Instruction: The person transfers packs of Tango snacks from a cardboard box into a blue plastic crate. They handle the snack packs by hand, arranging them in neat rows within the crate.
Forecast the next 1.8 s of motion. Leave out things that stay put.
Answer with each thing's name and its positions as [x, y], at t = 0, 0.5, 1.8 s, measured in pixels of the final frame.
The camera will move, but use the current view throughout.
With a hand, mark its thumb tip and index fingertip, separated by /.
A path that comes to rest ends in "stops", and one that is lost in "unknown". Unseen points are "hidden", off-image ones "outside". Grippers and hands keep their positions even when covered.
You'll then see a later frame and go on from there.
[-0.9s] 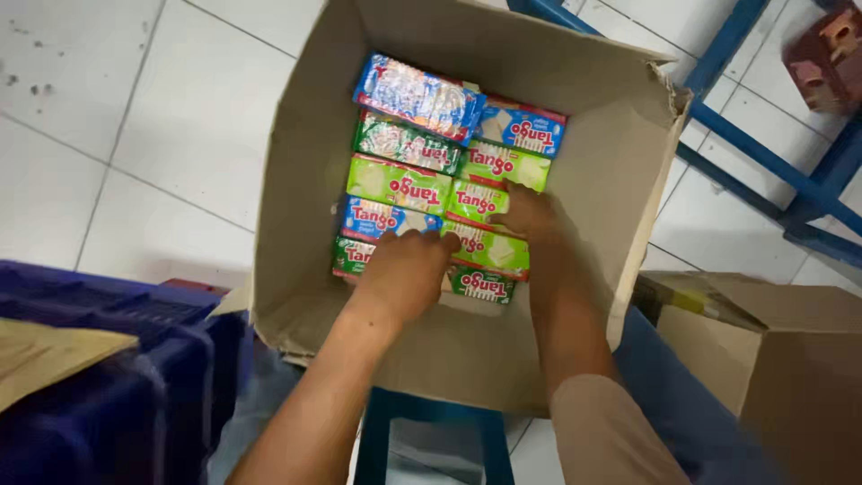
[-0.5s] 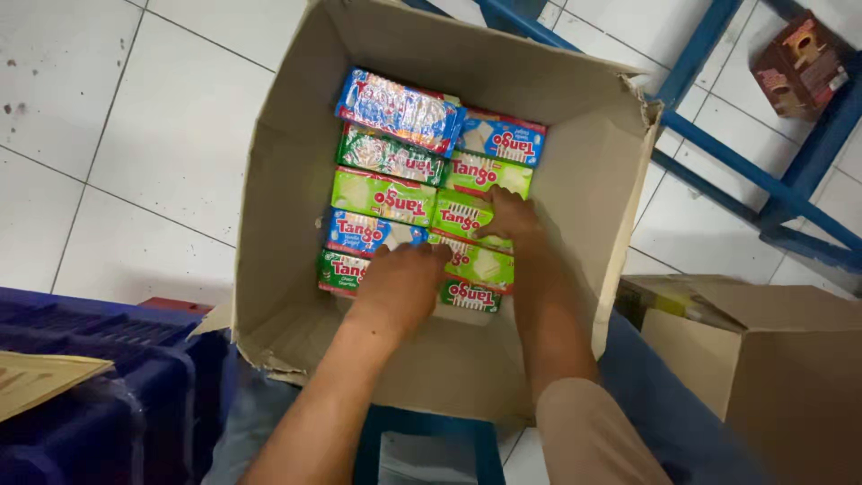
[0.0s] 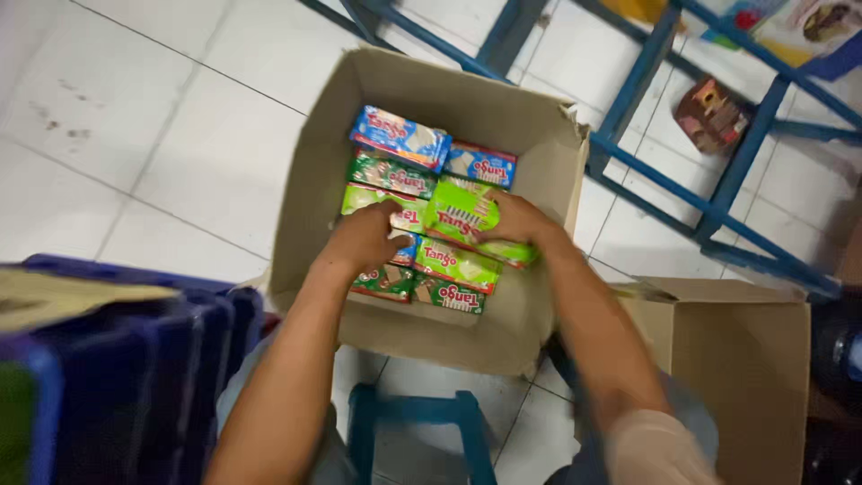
light green Tango wafer packs: [478, 222] [274, 470] outside
left hand: [405, 241]/[399, 218] [243, 472]/[201, 390] outside
right hand: [470, 242]/[482, 203] outside/[180, 426] outside

